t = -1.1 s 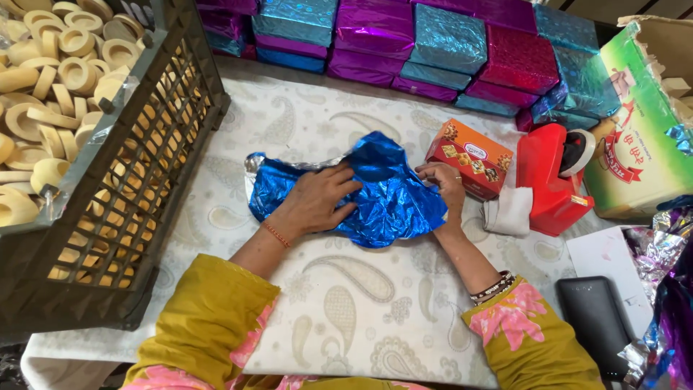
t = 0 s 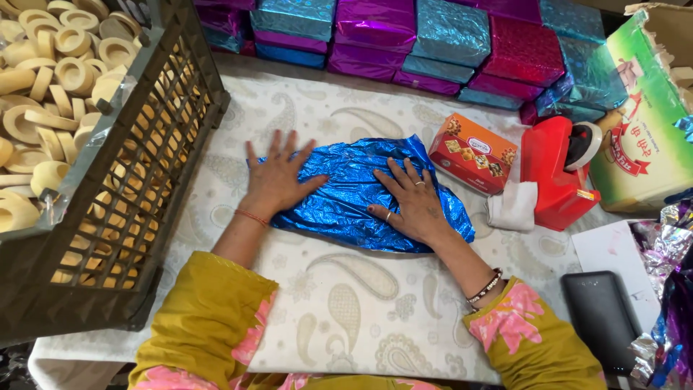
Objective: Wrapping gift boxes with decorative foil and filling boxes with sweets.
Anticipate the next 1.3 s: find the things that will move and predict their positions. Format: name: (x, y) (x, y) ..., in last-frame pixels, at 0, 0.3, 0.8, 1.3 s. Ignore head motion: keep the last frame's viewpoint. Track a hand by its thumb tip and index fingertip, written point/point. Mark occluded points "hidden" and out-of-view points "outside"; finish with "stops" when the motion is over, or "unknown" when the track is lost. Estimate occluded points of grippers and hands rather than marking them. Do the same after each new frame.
blue metallic foil sheet: (360, 195) (368, 187) (373, 171) (371, 171)
left hand: (324, 181)/(309, 141) (268, 124)/(261, 120) (318, 183)/(305, 134) (304, 184)/(295, 138)
right hand: (370, 212)/(377, 171) (380, 195)/(400, 161) (387, 187)/(407, 155) (375, 197)/(401, 156)

